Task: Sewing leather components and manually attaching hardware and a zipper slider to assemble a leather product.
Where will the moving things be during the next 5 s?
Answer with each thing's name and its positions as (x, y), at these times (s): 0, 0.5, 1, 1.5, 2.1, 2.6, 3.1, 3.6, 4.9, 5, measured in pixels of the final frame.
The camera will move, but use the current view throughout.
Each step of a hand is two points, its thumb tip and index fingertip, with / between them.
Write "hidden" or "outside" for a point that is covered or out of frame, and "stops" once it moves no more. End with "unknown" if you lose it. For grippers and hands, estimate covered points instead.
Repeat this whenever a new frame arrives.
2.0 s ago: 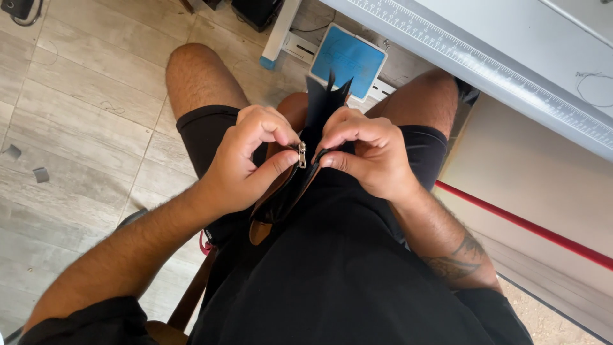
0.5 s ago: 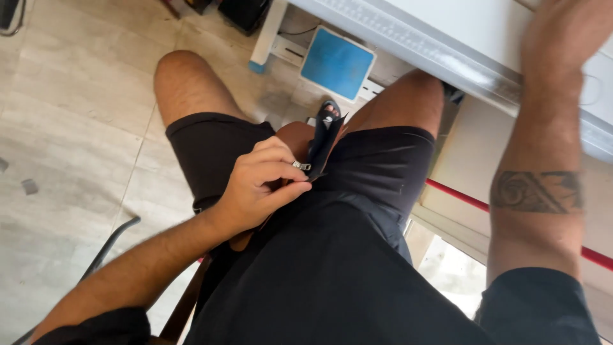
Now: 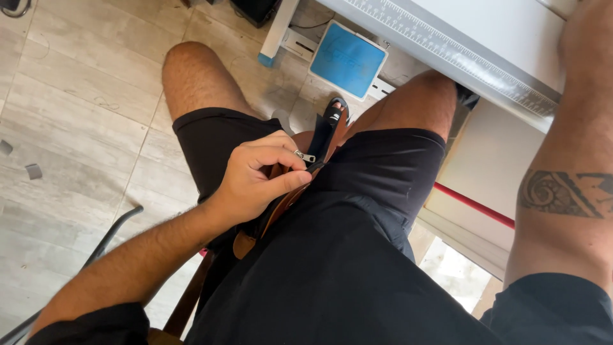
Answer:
brown leather zipper pouch: (302, 182) (295, 194) (296, 203) (300, 205) (299, 207) (297, 208) (295, 210) (284, 152) (168, 59) (156, 49)
silver zipper slider: (306, 156) (301, 155) (317, 164) (323, 168) (323, 169) (321, 171) hidden hidden hidden hidden
left hand: (311, 174)/(303, 177) (307, 174)/(301, 176) (323, 185)/(316, 188) (328, 190)/(321, 190) (328, 193)/(321, 190) (327, 194)/(321, 192) (326, 195)/(319, 195) (254, 166)/(247, 166) (163, 41)/(160, 45) (155, 39)/(153, 42)

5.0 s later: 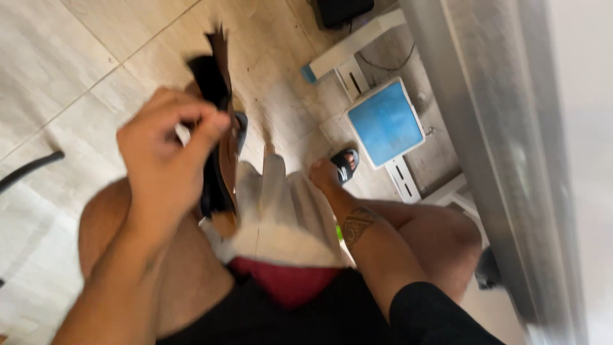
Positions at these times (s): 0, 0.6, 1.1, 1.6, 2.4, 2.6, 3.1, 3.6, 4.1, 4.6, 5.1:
brown leather zipper pouch: (220, 129) (213, 44) (218, 50) (222, 31) outside outside outside outside outside outside outside
left hand: (226, 112)/(221, 116) (237, 77)/(229, 84) (252, 94)/(243, 98) (261, 74)/(257, 80) outside outside outside outside outside outside outside
right hand: (313, 174)/(313, 174) (327, 164)/(328, 163) (314, 133)/(312, 128) (308, 96)/(305, 103) outside outside outside outside outside outside outside

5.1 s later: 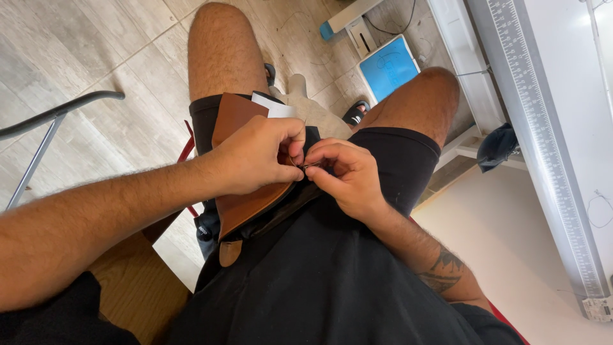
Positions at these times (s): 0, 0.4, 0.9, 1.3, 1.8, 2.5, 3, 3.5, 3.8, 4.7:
brown leather zipper pouch: (257, 195) (256, 192) (261, 193) (273, 193) (307, 190) (309, 198) (300, 195) (293, 195) stops
silver zipper slider: (305, 166) (305, 167) (304, 173) (305, 176) (324, 166) (328, 175) (323, 170) stops
left hand: (300, 176)/(293, 158) (300, 174)/(291, 159) (300, 173)/(291, 160) (301, 178)/(289, 164) (319, 169)/(292, 150) (324, 174)/(285, 148) (320, 172)/(274, 138) (321, 169)/(270, 138) (320, 170)/(276, 138) (319, 170)/(280, 142)
right hand: (304, 168)/(307, 157) (308, 167)/(312, 157) (338, 175)/(335, 165) (328, 199)/(325, 192) (373, 191)/(369, 186) (358, 170)/(344, 157) (334, 169)/(337, 127) (325, 172)/(313, 152) (322, 170)/(314, 160) (322, 169)/(325, 160)

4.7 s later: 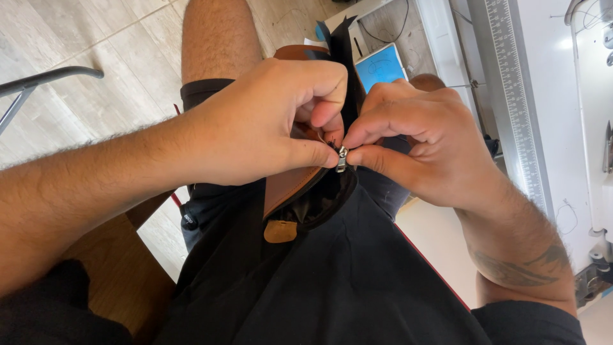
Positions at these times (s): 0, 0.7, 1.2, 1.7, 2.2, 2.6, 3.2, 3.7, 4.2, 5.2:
brown leather zipper pouch: (308, 179) (297, 177) (304, 177) (303, 176) (303, 176) (301, 181) (289, 183) (275, 174) (279, 168) (287, 142)
silver zipper slider: (342, 158) (337, 153) (336, 161) (338, 160) (333, 165) (338, 161) (328, 163) (307, 172) (306, 171) (308, 180)
left hand: (337, 157)/(307, 123) (342, 149)/(337, 152) (337, 156)/(338, 157) (340, 157)/(326, 142) (341, 153)/(312, 140) (331, 165)/(330, 140) (321, 161)/(318, 140) (299, 150)/(312, 142) (311, 140)/(320, 131) (296, 185)/(271, 186)
right hand: (341, 156)/(345, 147) (348, 148)/(355, 131) (342, 159)/(358, 131) (342, 151)/(345, 148) (341, 152)/(343, 149) (341, 154)/(344, 144) (345, 154)/(333, 142) (312, 179)/(305, 157) (312, 176)/(299, 162) (317, 189)/(312, 154)

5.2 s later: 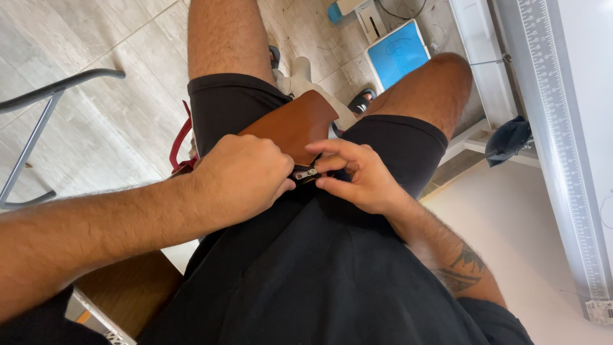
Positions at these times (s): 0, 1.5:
left hand: (293, 179)/(268, 180) (298, 168)/(280, 182)
right hand: (316, 183)/(308, 146) (304, 169)/(303, 162)

